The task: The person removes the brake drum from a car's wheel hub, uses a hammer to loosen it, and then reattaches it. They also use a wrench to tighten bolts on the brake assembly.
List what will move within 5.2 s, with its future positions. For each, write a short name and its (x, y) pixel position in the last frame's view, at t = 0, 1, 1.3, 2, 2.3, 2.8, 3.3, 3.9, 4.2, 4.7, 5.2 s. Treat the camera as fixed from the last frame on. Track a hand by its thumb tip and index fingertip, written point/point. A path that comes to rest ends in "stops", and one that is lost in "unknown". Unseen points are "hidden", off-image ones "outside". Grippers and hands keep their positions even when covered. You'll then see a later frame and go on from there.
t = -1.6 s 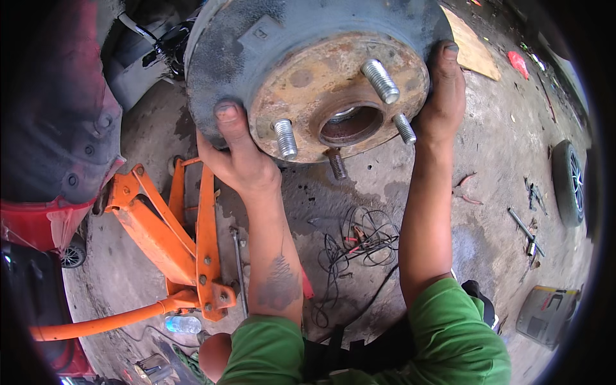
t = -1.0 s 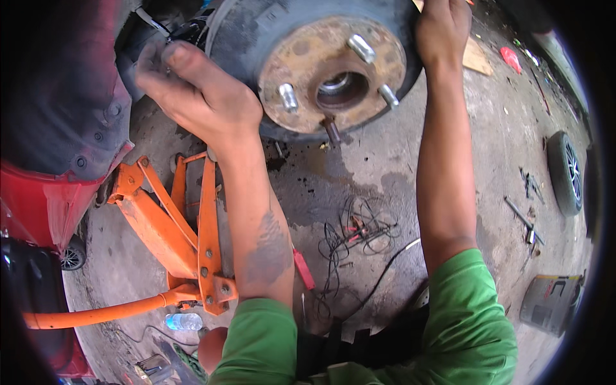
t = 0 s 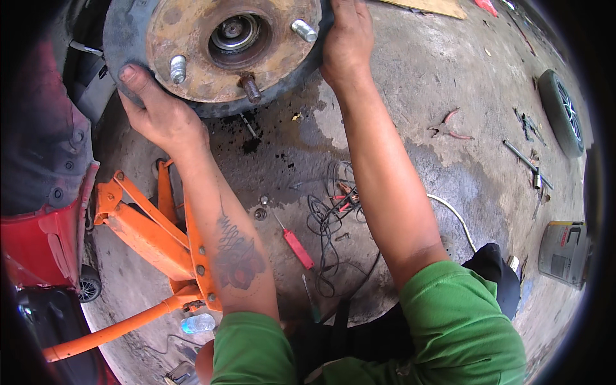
brake drum with wheel studs: (221, 34) (221, 32) (226, 31) (221, 36) (233, 65) (232, 29) (231, 32) (228, 30) (236, 30) (245, 28) (244, 31)
left hand: (116, 70)/(139, 52) (141, 86)/(163, 63) (80, 97)/(87, 101) (111, 132)/(118, 90) (118, 89)/(152, 82) (140, 63)/(159, 84) (125, 74)/(155, 88) (120, 69)/(152, 91) (142, 93)/(170, 96) (164, 93)/(185, 83) (164, 102)/(186, 86)

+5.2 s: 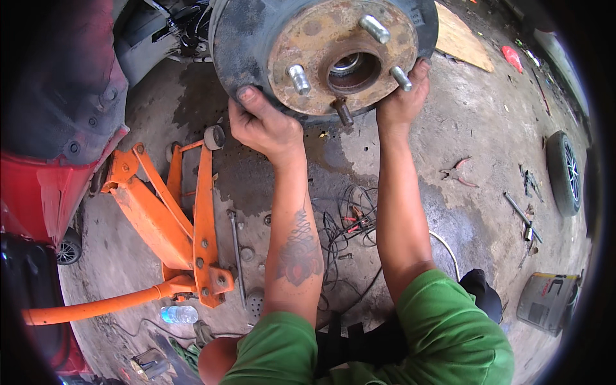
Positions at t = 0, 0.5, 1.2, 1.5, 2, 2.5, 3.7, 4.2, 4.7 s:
brake drum with wheel studs: (325, 48) (326, 49) (328, 44) (328, 38) (327, 42) (322, 43) (395, 180) (428, 150) (400, 165)
left hand: (240, 90)/(253, 80) (240, 91)/(255, 88) (235, 71)/(243, 94) (237, 55)/(241, 91) (218, 77)/(240, 84) (218, 75)/(245, 89) (293, 221)/(283, 164) (375, 157)/(363, 153) (352, 160)/(344, 155)
right hand: (425, 59)/(398, 55) (424, 58)/(399, 62) (421, 17)/(415, 34) (420, 3)/(416, 30) (440, 7)/(418, 13) (436, 4)/(413, 16) (514, 162)/(476, 98) (502, 134)/(480, 130) (426, 132)/(432, 151)

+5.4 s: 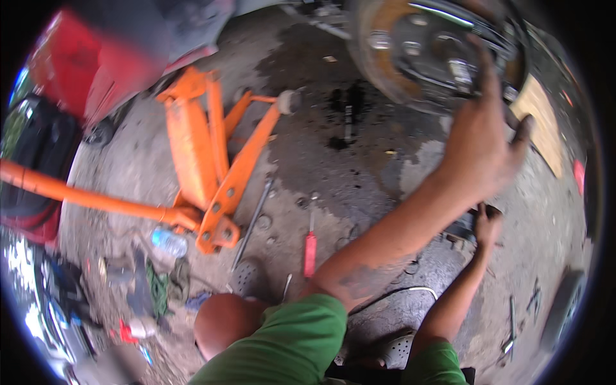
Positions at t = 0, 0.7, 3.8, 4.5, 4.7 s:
brake drum with wheel studs: (464, 227) (475, 227) hidden (525, 305) (525, 305)
left hand: (517, 128)/(461, 50) (463, 246)/(463, 223) (410, 212)/(392, 207) (196, 356)/(188, 350) (262, 335)/(252, 327)
right hand: (483, 199)/(483, 216) (494, 205)/(491, 210) unknown

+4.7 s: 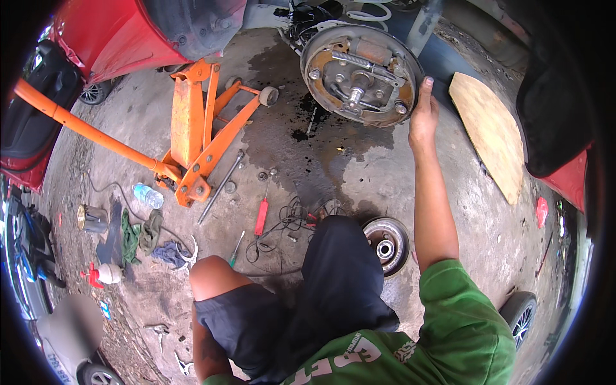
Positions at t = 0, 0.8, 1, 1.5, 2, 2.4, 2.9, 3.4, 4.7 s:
green-handled screwdriver: (235, 253) (208, 204) (265, 172) (352, 176) (351, 148) (350, 177) (352, 169) (366, 124) hidden
left hand: (214, 282)/(207, 275) (217, 218)/(211, 212) (256, 180)/(261, 165) (383, 6)/(371, 11) (356, 5)/(352, 19) (345, 4)/(338, 24) (341, 1)/(336, 21) (337, 2)/(331, 21) (195, 343)/(191, 347)
right hand: (427, 78)/(408, 85) (415, 56)/(424, 57) (294, 177)/(293, 146) (355, 181)/(350, 180) (358, 160)/(346, 155) (360, 169)/(347, 162) (358, 169)/(349, 163) (370, 151)/(346, 142) (458, 51)/(460, 41)

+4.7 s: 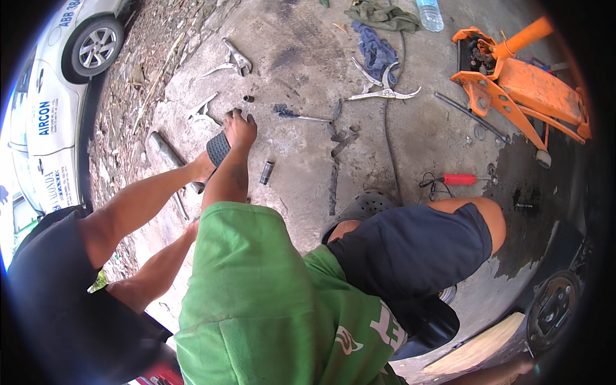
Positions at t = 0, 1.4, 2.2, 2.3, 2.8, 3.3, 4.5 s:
metal locking pliers: (203, 112) (485, 144) (505, 312) (509, 313) (516, 316) (523, 318) (511, 309)
left hand: (249, 116)/(238, 112) (462, 121)/(485, 115) unknown

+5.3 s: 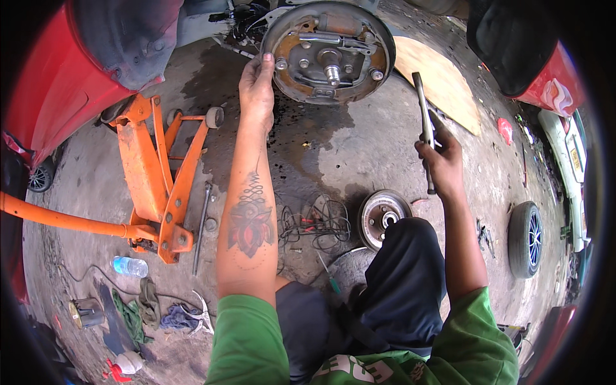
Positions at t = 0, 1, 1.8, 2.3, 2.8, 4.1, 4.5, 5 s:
metal locking pliers: (426, 130) (317, 156) (352, 153) (426, 223) (340, 169) (380, 164) (422, 222) (420, 223)
left hand: (265, 54)/(270, 57) (266, 51)/(276, 60) (265, 51)/(273, 65) (253, 57)/(259, 61) (252, 59)/(252, 62) (256, 55)/(256, 60) (255, 85)/(262, 91) (372, 250)/(372, 247)
right hand: (420, 147)/(425, 118) (305, 155)/(304, 155) (358, 171)/(357, 150) (423, 228)/(424, 227) (338, 176)/(335, 165) (377, 181)/(383, 160) (421, 235)/(429, 222) (392, 259)/(391, 246)

